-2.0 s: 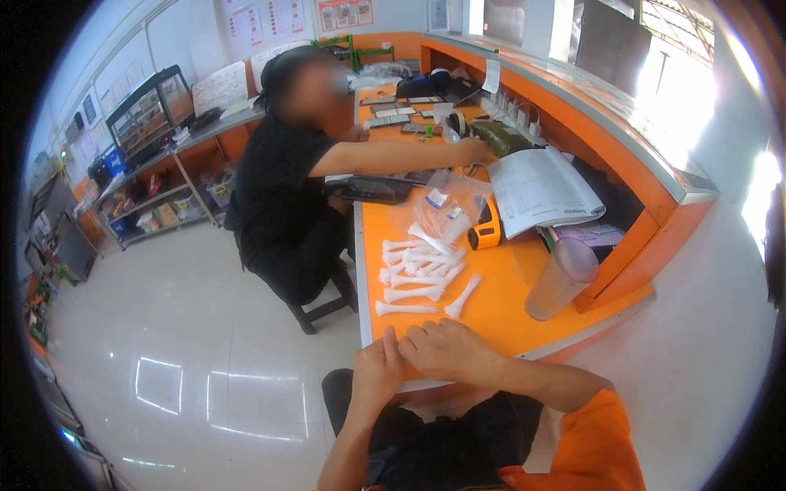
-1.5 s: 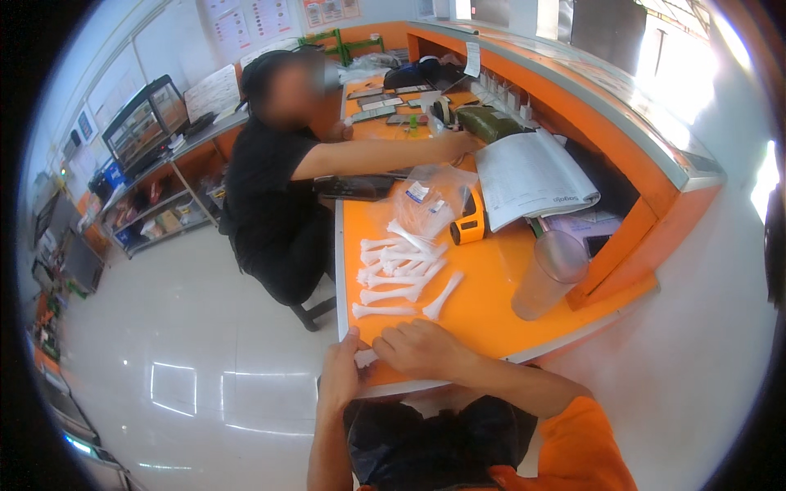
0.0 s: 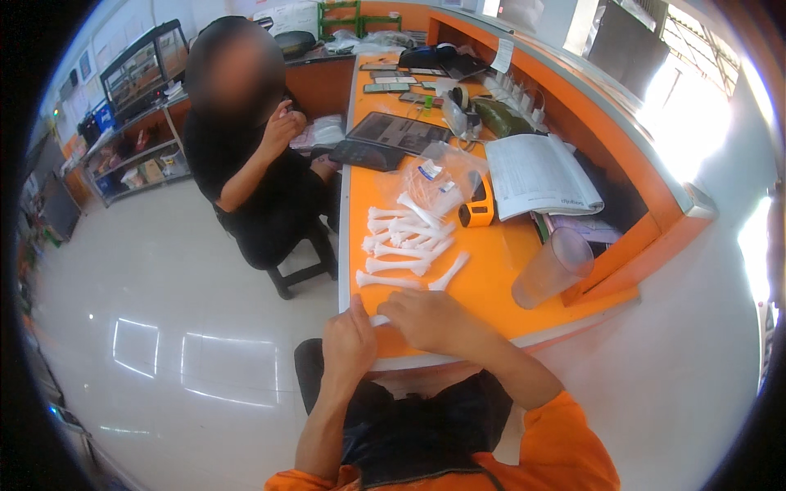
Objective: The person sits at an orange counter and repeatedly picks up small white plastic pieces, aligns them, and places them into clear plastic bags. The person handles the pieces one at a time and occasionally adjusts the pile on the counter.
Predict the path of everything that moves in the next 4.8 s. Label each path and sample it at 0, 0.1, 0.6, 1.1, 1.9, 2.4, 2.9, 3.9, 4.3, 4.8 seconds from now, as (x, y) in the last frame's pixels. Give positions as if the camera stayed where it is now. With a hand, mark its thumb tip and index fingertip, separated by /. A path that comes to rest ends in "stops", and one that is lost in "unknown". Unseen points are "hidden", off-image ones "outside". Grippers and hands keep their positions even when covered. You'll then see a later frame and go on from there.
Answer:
bundle of white cable ties: (379, 320) (384, 316) (402, 325) (391, 328) (392, 325) (392, 324) (391, 323) (391, 315) (396, 312) (381, 277)
left hand: (361, 299)/(367, 321) (352, 300)/(365, 324) (373, 313)/(376, 331) (358, 310)/(367, 337) (361, 309)/(368, 336) (362, 307)/(369, 334) (360, 306)/(367, 334) (358, 302)/(367, 326) (362, 298)/(370, 323) (344, 278)/(367, 305)
right hand: (393, 324)/(391, 314) (400, 305)/(394, 289) (485, 112)/(491, 113) (473, 110)/(476, 112) (479, 121)/(480, 123) (485, 122)/(482, 125) (479, 130)/(480, 133) (469, 133)/(476, 131) (484, 103)/(493, 104) (430, 276)/(433, 269)

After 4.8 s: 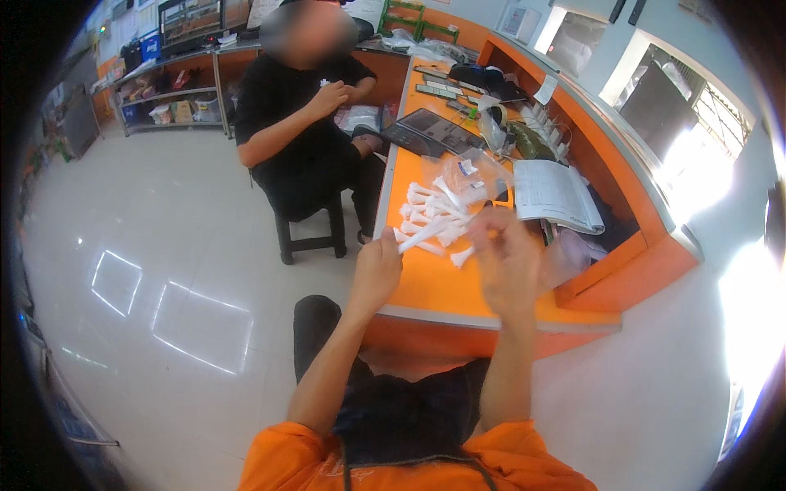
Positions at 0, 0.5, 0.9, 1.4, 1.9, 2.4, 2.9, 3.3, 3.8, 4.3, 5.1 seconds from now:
bundle of white cable ties: (418, 236) (441, 246) (451, 248) (464, 252) (467, 256) (470, 264) (475, 272) (472, 275) (473, 284) (477, 299) (475, 303)
left hand: (388, 228)/(396, 260) (407, 229)/(416, 255) (419, 231)/(425, 255) (434, 236)/(441, 263) (437, 239)/(445, 273) (443, 247)/(447, 277) (453, 271)/(447, 281) (444, 259)/(443, 285) (449, 272)/(447, 295) (453, 286)/(450, 301) (453, 282)/(443, 299)
right hand: (473, 229)/(475, 227) (428, 273)/(432, 272) (435, 266)/(444, 269) (443, 268)/(448, 271) (446, 272)/(448, 269) (450, 274)/(453, 265) (451, 279)/(451, 265) (452, 285)/(451, 270) (456, 293)/(457, 279) (454, 299)/(453, 285) (465, 294)/(464, 297)

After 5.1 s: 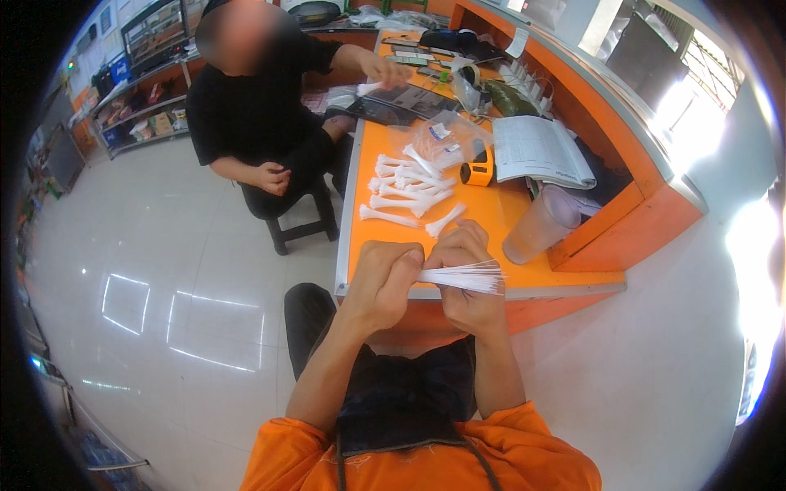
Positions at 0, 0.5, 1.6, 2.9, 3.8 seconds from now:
bundle of white cable ties: (445, 276) (442, 272) (434, 244) (436, 236) (431, 239)
left hand: (414, 255)/(409, 275) (411, 255)/(409, 268) (408, 255)/(418, 239) (423, 261)/(420, 245) (400, 251)/(410, 249)
right hand: (434, 267)/(432, 270) (426, 270)/(417, 258) (420, 256)/(417, 252) (426, 251)/(429, 252) (416, 256)/(415, 247)

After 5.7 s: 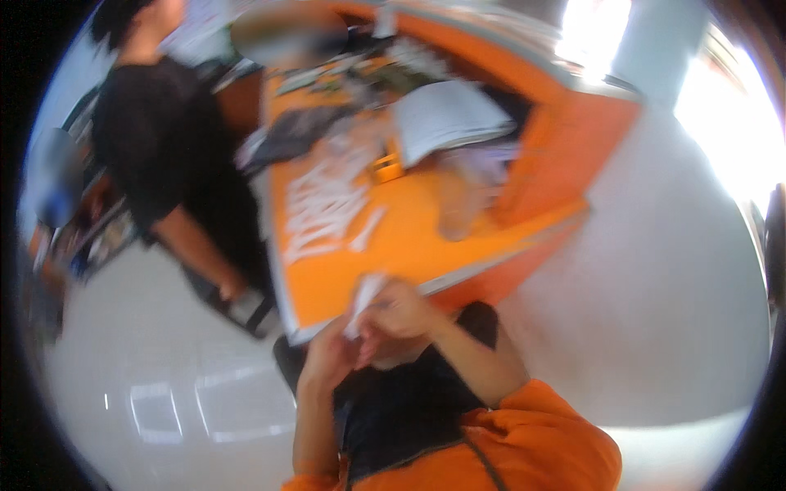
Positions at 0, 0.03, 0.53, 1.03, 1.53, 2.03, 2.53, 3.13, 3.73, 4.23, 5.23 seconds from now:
bundle of white cable ties: (362, 306) (359, 306) (375, 285) (355, 318) (369, 292) (366, 279) (346, 293) (340, 282) (344, 236) stops
left hand: (347, 306)/(361, 328) (344, 307)/(362, 323) (351, 309)/(344, 287) (297, 309)/(324, 298) (347, 315)/(346, 294) (332, 289)/(342, 275) (332, 282)/(338, 266) (309, 274)/(313, 259) (316, 279)/(319, 272) (318, 278)/(323, 272) (319, 278)/(326, 274)
right hand: (360, 318)/(357, 315) (357, 319)/(354, 318) (360, 304)/(357, 298) (338, 331)/(334, 321) (355, 306)/(353, 300) (371, 280)/(367, 265) (352, 289)/(355, 287) (359, 283)/(349, 272) (350, 158)/(350, 156) (360, 150)/(359, 144) (364, 140)/(354, 139)

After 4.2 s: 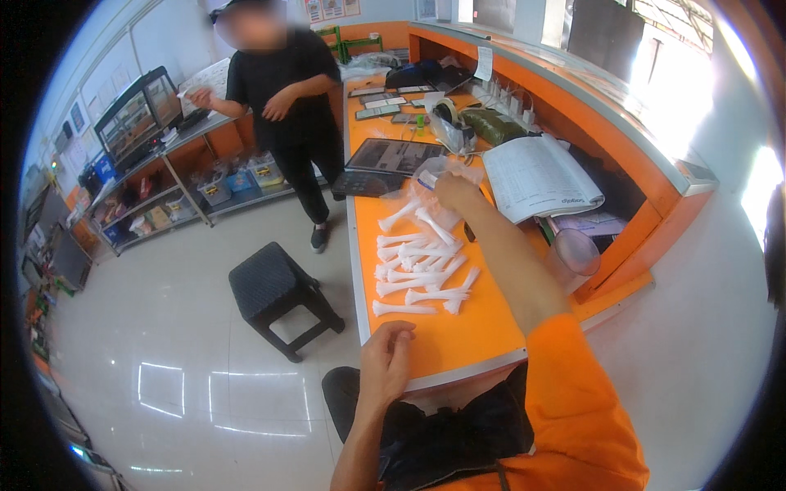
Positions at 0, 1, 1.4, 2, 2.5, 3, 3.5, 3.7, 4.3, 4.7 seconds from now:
right hand: (446, 196)/(444, 189) (452, 187)/(440, 183) (444, 194)/(423, 184) (443, 191)/(434, 186) (450, 182)/(439, 181) (466, 191)/(444, 184) (459, 190)/(452, 184) (466, 191)/(450, 181) (452, 185)/(452, 179) (462, 197)/(453, 183)

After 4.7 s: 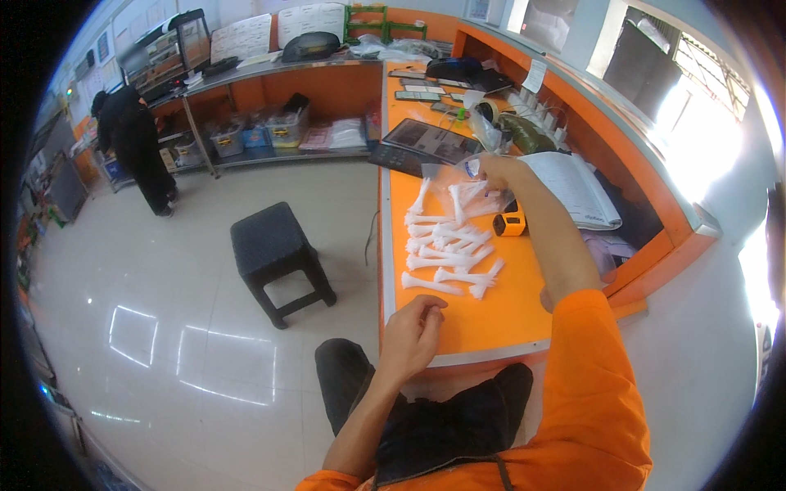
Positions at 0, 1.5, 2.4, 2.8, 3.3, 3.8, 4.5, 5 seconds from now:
clear plastic bag with labels: (467, 187) (478, 186) (487, 189) stops
few loose white cable ties: hidden hidden (480, 245) (466, 284) (469, 300) (466, 310) (443, 366) hidden
left hand: (436, 309)/(440, 305) (434, 307)/(438, 304) (463, 276)/(461, 262) (459, 296)/(457, 292) (421, 302)/(418, 284) (469, 305)/(464, 297) (449, 346)/(444, 343) (440, 369)/(451, 370)
right hand: (492, 194)/(486, 178) (503, 160)/(499, 153) (503, 247)/(500, 235) (491, 292)/(487, 283) (495, 297)/(491, 290) (484, 308)/(479, 302) (466, 347)/(457, 341) (453, 365)/(441, 362)

